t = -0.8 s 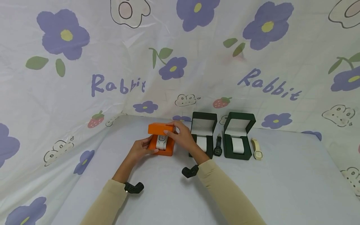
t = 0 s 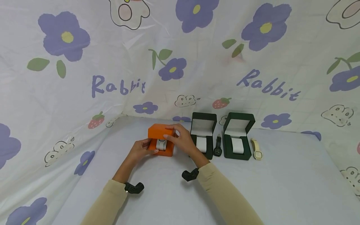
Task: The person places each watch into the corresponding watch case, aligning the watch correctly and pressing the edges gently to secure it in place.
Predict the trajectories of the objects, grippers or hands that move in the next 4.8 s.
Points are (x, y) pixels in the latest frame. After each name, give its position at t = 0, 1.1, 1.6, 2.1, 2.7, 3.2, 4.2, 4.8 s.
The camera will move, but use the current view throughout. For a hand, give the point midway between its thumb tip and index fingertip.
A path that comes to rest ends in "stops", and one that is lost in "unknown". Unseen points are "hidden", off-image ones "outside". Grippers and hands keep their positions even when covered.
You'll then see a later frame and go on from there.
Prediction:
left hand: (161, 142) (162, 142) (162, 142) (161, 141) (160, 138) (160, 133) (178, 130) (189, 132)
right hand: (169, 130) (169, 135) (169, 137) (169, 140) (171, 140) (181, 136) (204, 132) (216, 131)

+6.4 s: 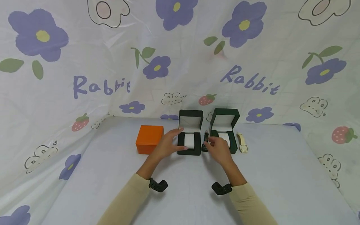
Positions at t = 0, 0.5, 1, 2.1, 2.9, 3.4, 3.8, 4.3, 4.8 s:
black wristwatch: (205, 147) (205, 142) (205, 142) (204, 144) (203, 143) (203, 142) (204, 141) (206, 139) (206, 137)
right hand: (207, 138) (204, 138) (205, 141) (206, 139) (206, 134) (206, 134) (208, 133) (209, 129) (209, 127)

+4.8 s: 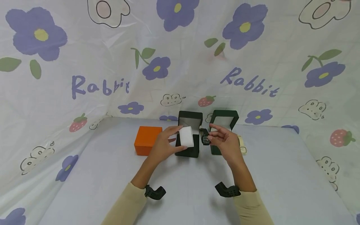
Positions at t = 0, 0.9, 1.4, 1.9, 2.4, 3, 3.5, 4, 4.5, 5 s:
black wristwatch: (205, 139) (204, 138) (201, 140) (199, 139) (198, 136) (197, 135) stops
right hand: (209, 129) (208, 127) (205, 128) (203, 134) (202, 134) (200, 137) stops

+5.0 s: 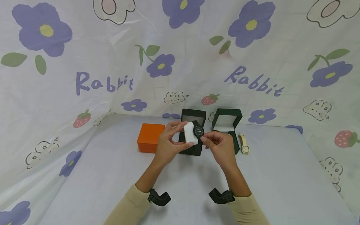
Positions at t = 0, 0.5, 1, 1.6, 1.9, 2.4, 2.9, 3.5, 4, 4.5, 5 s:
black wristwatch: (199, 131) (198, 132) (200, 135) (201, 136) stops

